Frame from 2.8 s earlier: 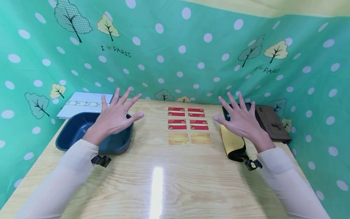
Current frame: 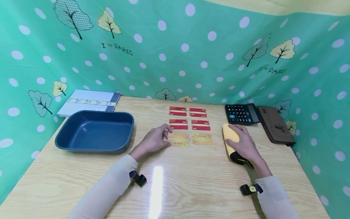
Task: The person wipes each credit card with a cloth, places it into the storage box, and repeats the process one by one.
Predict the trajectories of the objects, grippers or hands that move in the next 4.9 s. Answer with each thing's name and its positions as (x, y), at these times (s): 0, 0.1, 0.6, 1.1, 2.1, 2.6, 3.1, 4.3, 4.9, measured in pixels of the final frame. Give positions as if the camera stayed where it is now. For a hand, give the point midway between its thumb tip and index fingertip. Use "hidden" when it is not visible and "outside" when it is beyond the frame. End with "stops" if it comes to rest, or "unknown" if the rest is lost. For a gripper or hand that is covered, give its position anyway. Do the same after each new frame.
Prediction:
yellow cloth with black edge: (232, 142) (232, 141) (219, 133) (206, 129) (191, 128) (187, 131) (187, 133) (204, 126) (205, 125)
gold credit card: (179, 139) (178, 139) (175, 126) (176, 118) (177, 118) (174, 119) (174, 120) (183, 119) (179, 115)
left hand: (169, 139) (168, 138) (165, 126) (166, 117) (170, 116) (172, 117) (174, 119) (170, 117) (166, 114)
right hand: (227, 133) (226, 131) (215, 124) (202, 120) (185, 122) (180, 125) (178, 126) (198, 116) (199, 116)

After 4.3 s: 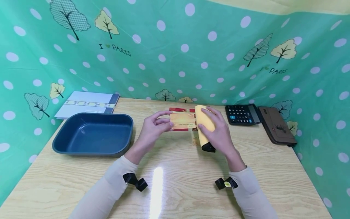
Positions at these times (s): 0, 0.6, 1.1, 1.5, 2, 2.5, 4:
yellow cloth with black edge: (205, 128) (206, 127) (206, 127) (206, 127) (205, 127) (203, 128) (192, 133)
gold credit card: (183, 121) (179, 117) (177, 115) (177, 115) (177, 116) (177, 117) (178, 121)
left hand: (170, 118) (166, 116) (165, 116) (165, 115) (165, 116) (164, 114) (171, 119)
right hand: (199, 118) (199, 118) (200, 118) (199, 118) (199, 118) (196, 119) (185, 125)

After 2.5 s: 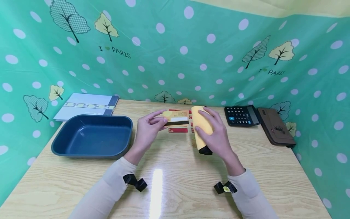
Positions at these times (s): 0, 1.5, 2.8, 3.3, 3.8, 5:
yellow cloth with black edge: (202, 129) (192, 134) (195, 134) (207, 128) (210, 127) (212, 127)
gold credit card: (176, 118) (178, 123) (181, 124) (163, 115) (126, 119) (111, 131)
left hand: (164, 115) (170, 120) (172, 120) (148, 112) (109, 113) (97, 125)
right hand: (196, 120) (185, 126) (187, 124) (201, 117) (203, 116) (205, 116)

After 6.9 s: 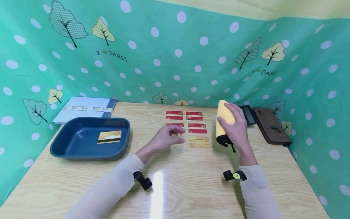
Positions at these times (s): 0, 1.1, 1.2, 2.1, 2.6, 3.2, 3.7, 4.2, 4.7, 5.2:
yellow cloth with black edge: (225, 122) (226, 121) (226, 121) (225, 123) (216, 124) (199, 130) (193, 133) (189, 134) (186, 137) (184, 139)
gold credit card: (200, 142) (200, 142) (200, 142) (196, 140) (175, 122) (169, 121) (170, 120) (170, 122) stops
left hand: (182, 137) (191, 142) (191, 142) (189, 140) (170, 123) (164, 121) (165, 120) (168, 122) (170, 123) (171, 125)
right hand: (221, 111) (222, 111) (222, 111) (220, 112) (210, 113) (192, 120) (186, 124) (181, 127) (177, 130) (174, 132)

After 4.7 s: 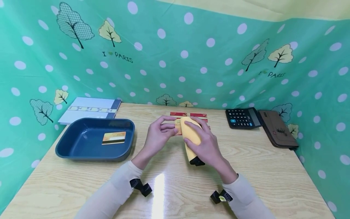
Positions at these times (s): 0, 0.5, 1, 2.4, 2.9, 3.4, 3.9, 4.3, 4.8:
yellow cloth with black edge: (191, 139) (190, 141) (199, 134) (210, 130) (208, 130) (208, 131) (205, 132) (200, 135) (197, 136)
gold credit card: (178, 127) (178, 128) (183, 126) (182, 120) (180, 119) (180, 123) (179, 123) (181, 124) (182, 126)
left hand: (175, 125) (176, 127) (173, 124) (169, 121) (167, 119) (167, 121) (167, 119) (169, 121) (173, 124)
right hand: (183, 132) (180, 134) (191, 126) (203, 120) (202, 121) (201, 121) (198, 123) (193, 126) (189, 128)

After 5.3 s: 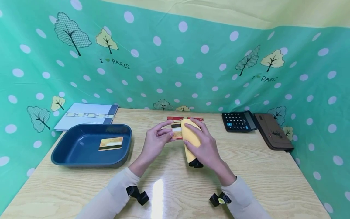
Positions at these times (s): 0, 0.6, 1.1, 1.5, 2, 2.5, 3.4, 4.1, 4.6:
yellow cloth with black edge: (191, 142) (187, 146) (188, 145) (197, 140) (204, 136) (205, 137) (207, 136) stops
gold credit card: (177, 131) (175, 132) (176, 133) (181, 132) (182, 130) (168, 124) (114, 130) (113, 140) (111, 140)
left hand: (171, 128) (173, 129) (174, 130) (173, 130) (169, 128) (153, 120) (98, 126) (101, 134) (98, 135)
right hand: (183, 134) (177, 138) (179, 137) (188, 130) (196, 126) (197, 126) (199, 126) stops

